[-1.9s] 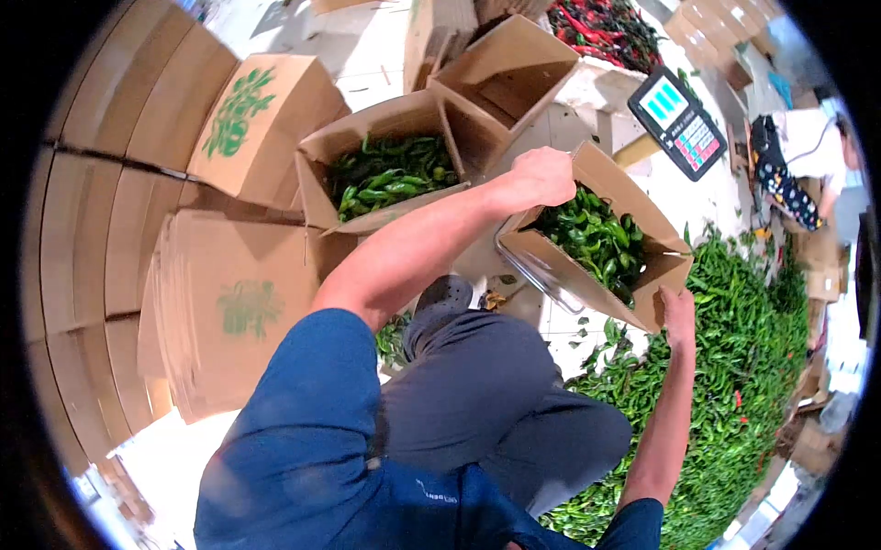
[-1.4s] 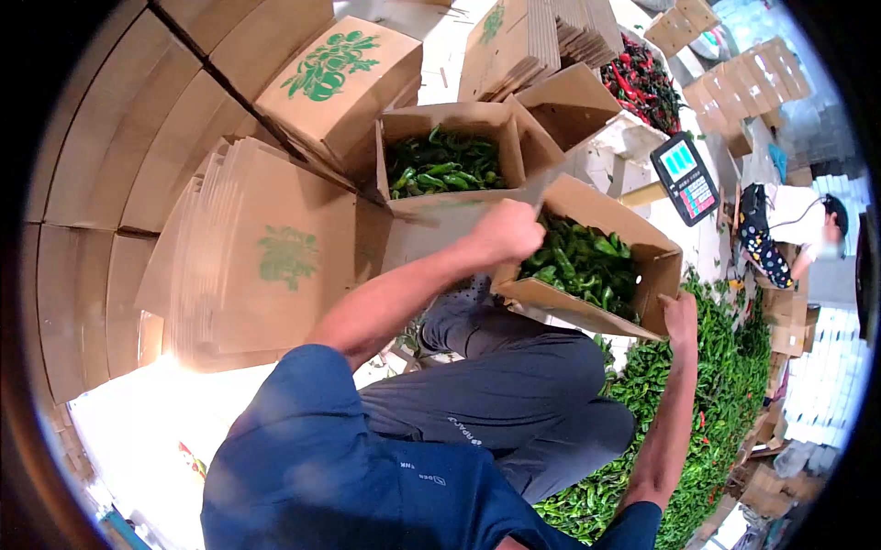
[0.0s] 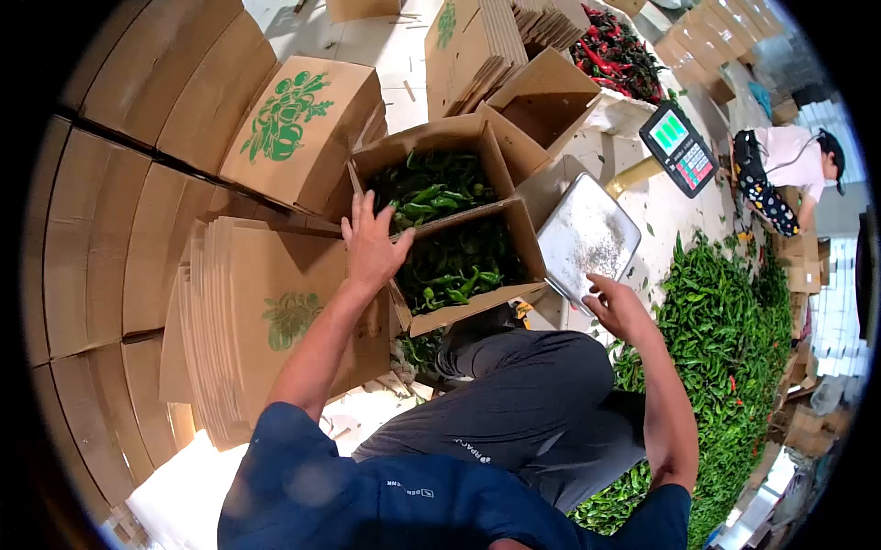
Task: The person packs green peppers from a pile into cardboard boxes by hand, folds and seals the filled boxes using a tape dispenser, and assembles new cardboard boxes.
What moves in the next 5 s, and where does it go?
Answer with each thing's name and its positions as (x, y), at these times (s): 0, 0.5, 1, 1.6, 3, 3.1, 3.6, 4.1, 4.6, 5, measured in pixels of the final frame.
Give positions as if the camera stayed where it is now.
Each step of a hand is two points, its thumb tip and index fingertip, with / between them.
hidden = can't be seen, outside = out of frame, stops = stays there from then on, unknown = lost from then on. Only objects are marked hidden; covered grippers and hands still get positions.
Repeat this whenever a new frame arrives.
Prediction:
open cardboard box of green peppers: (431, 176) (431, 176) (431, 176) (436, 184) (434, 183) (433, 182) (448, 184) stops
empty open cardboard box: (540, 110) (540, 110) (540, 110) (540, 110) (541, 108) (542, 105) (630, 220) (642, 214) stops
bundle of flattened cardboard boxes: (468, 52) (468, 52) (468, 52) (468, 52) (468, 52) (468, 52) (468, 52) (482, 21) (448, 41) hidden
left hand: (408, 235)/(386, 204) (385, 229)/(371, 228) (377, 224)/(379, 238) (355, 189)/(351, 178) (450, 230)/(447, 230) (451, 231)/(447, 230) (477, 214)/(463, 181) (525, 63)/(502, 28) (485, 36)/(453, 15) (487, 14)/outside
right hand: (585, 298)/(589, 277) (557, 289)/(558, 259) (480, 220)/(476, 213) (482, 224)/(482, 223) (544, 159)/(543, 153) (545, 158)/(544, 153) (644, 289)/(649, 286) (645, 299)/(652, 295) (648, 309)/(655, 299) (650, 318)/(655, 300)

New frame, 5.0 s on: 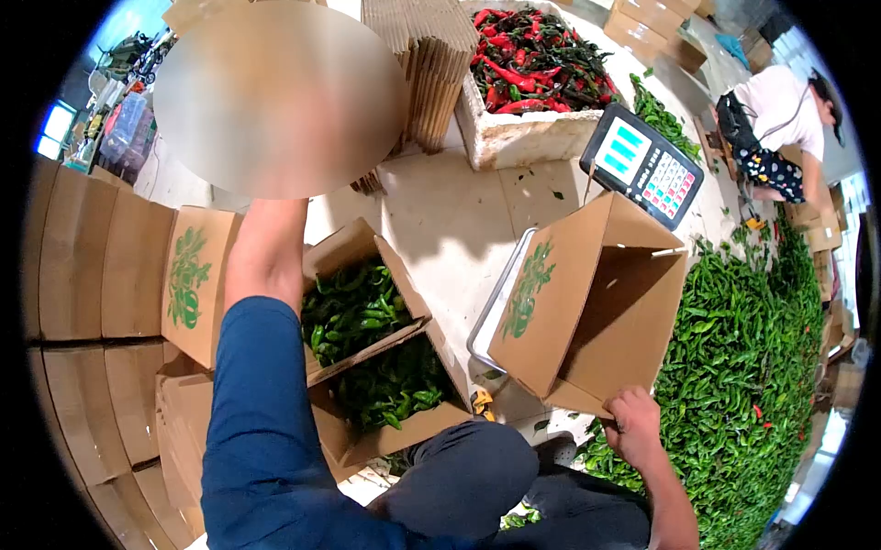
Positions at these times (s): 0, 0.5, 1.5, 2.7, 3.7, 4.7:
open cardboard box of green peppers: (391, 392) (391, 392) (391, 392) (391, 392) (391, 387) (326, 185)
open cardboard box of green peppers: (355, 302) (355, 302) (379, 201) (331, 177) hidden hidden
empty open cardboard box: (592, 302) (584, 298) (573, 303) (558, 286) (574, 290) (576, 287)
left hand: (338, 87)/(313, 71) (371, 73)/(331, 47) (367, 144)/(373, 138) (384, 224)/(390, 205) (360, 339)/(371, 338) (386, 236)/(388, 222)
right hand: (608, 428)/(610, 410) (607, 426)/(606, 408) (605, 415)/(605, 405) (591, 401)/(591, 389) (597, 399)/(601, 396) (595, 399)/(602, 398)

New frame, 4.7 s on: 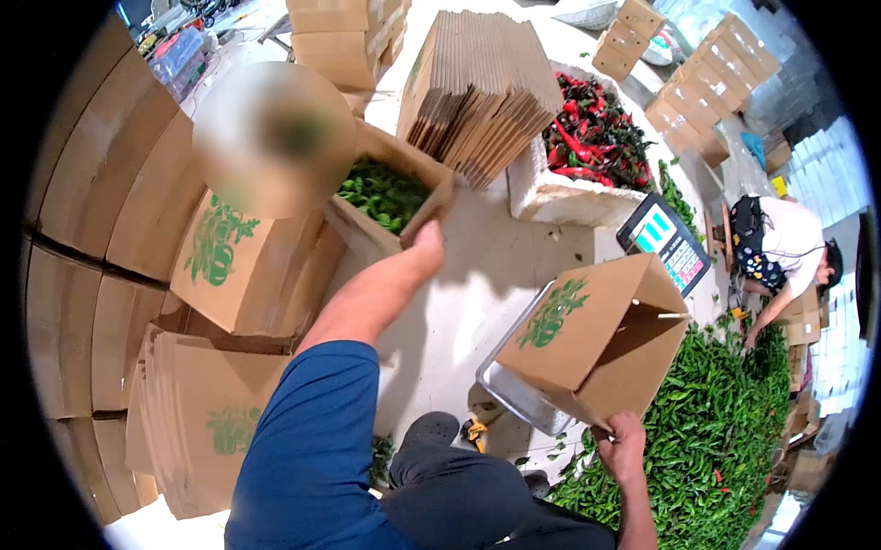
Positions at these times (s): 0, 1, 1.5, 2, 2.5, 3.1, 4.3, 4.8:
open cardboard box of green peppers: (385, 190) (317, 152) stops
empty open cardboard box: (599, 337) (599, 347) (573, 342) (475, 268) (493, 219) stops
cardboard box with green print: (220, 426) (220, 426) (220, 426) (220, 426) (232, 439) (261, 452) (307, 494) (192, 433)
left hand: (423, 255)/(427, 242) (297, 440)/(275, 407) (254, 443)/(229, 412) (221, 459)/(187, 432) (204, 449)/(177, 434) (227, 453)/(220, 437) (197, 503)/(192, 474) (110, 458)/(106, 438)
right hand: (600, 432)/(608, 431) (598, 425)/(602, 411) (573, 457)/(573, 453) (488, 386)/(488, 381) (477, 421)/(476, 398) (518, 477)/(523, 456) (452, 481)/(454, 462) (425, 496)/(418, 483)

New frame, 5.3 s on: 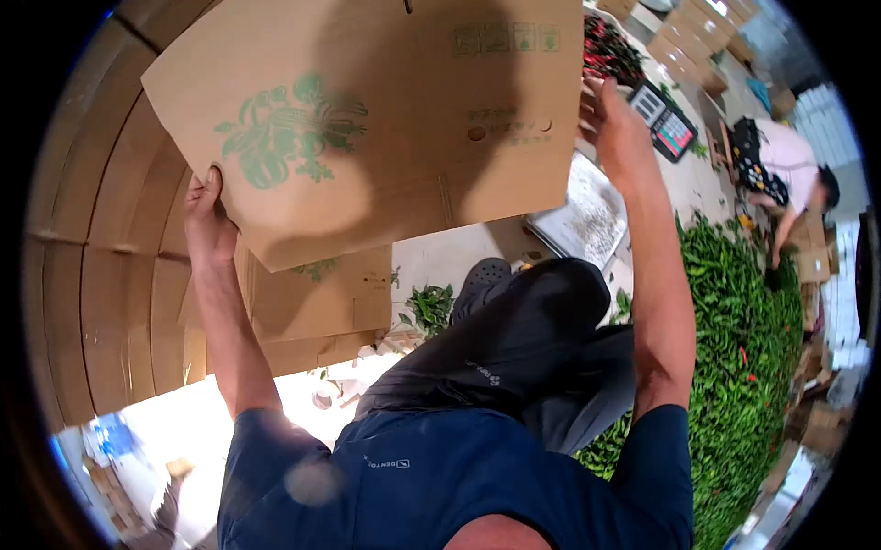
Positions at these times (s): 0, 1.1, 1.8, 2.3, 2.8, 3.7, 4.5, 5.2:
cardboard box with green print: (379, 124) (606, 198) (617, 197) (623, 194) (606, 208) (611, 199) (617, 214) (619, 197)
yellow tape dispenser: (527, 271) (527, 271) (527, 271) (527, 271) (527, 271) (527, 271) (527, 271) (689, 266)
left hand: (213, 170)/(216, 150) (566, 118)/(547, 112) (575, 152)/(565, 138) (610, 121)/(605, 104) (607, 183)/(627, 171) (643, 196)/(648, 173) (644, 207)/(655, 185) (646, 200)/(652, 177)
right hand: (601, 83)/(579, 85) (702, 231)/(697, 232) (692, 222)/(684, 222) (688, 193)/(687, 192) (651, 238)/(663, 217) (655, 202)/(671, 204) (546, 318)/(550, 318) (688, 295)/(691, 272)

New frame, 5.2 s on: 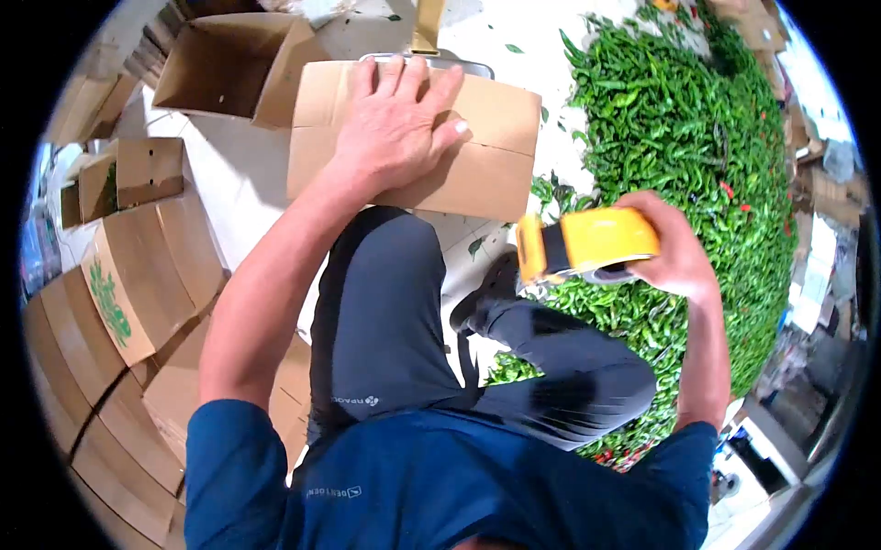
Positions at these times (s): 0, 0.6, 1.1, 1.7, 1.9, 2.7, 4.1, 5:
cardboard box with green print: (413, 140) (380, 147) (381, 147) (381, 147) (381, 147) (368, 149) (403, 105) (643, 187)
yellow tape dispenser: (589, 243) (485, 132) (488, 132) (480, 131) (446, 131) (438, 122) (587, 169) (483, 163)
left hand: (460, 123)/(453, 68) (439, 126)/(434, 62) (408, 93)/(415, 75) (237, 97)/(248, 96) (218, 133)/(232, 141) (328, 142)/(316, 142) (332, 170)/(332, 76) (549, 171)/(572, 128)
right hand: (609, 257)/(605, 212) (508, 156)/(537, 121) (495, 164)/(533, 123) (505, 165)/(532, 121) (496, 162)/(517, 119) (480, 152)/(505, 115) (608, 197)/(621, 158) (505, 181)/(506, 165)

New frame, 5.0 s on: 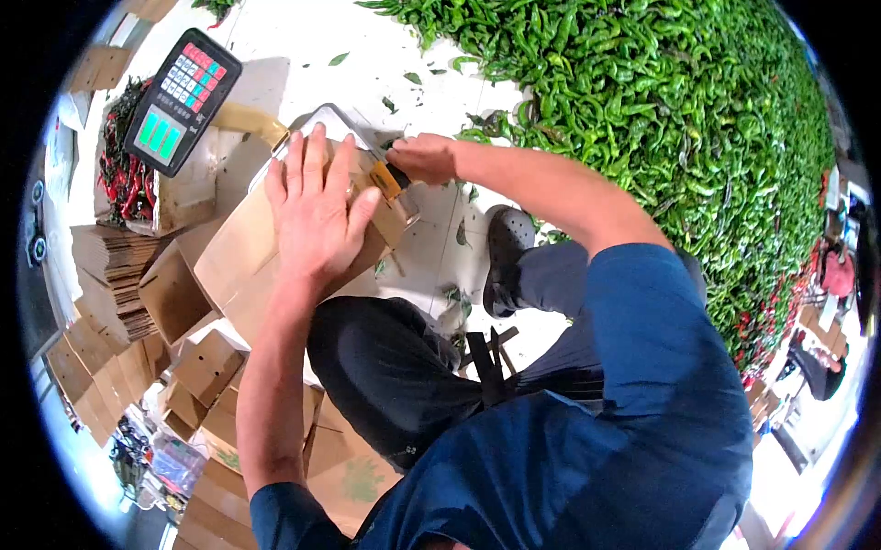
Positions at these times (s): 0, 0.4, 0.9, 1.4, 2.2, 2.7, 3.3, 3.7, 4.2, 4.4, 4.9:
cardboard box with green print: (296, 234) (324, 254) (306, 243) (288, 236) (261, 256) (301, 222) (311, 208) (335, 192) (326, 200) (311, 209) (323, 345)
yellow tape dispenser: (390, 179) (437, 185) (410, 277) stops
left hand: (368, 189)/(345, 134) (338, 154)/(312, 114) (221, 288)/(200, 271) (287, 285)/(285, 270) (253, 308)/(291, 302) (294, 334)/(298, 324) (321, 345)/(319, 337) (227, 369)/(221, 367) (232, 360)/(232, 366) (252, 339)/(251, 326) (229, 306)/(226, 285)
right hand: (416, 177)/(407, 163) (446, 213)/(436, 202) (421, 197)/(428, 193) (362, 159)/(359, 155) (364, 162)/(377, 180) (352, 186)/(358, 162) (362, 184)/(373, 175) (379, 169)/(390, 155) (376, 175)/(383, 163) (367, 183)/(375, 170) (370, 214)/(393, 209)

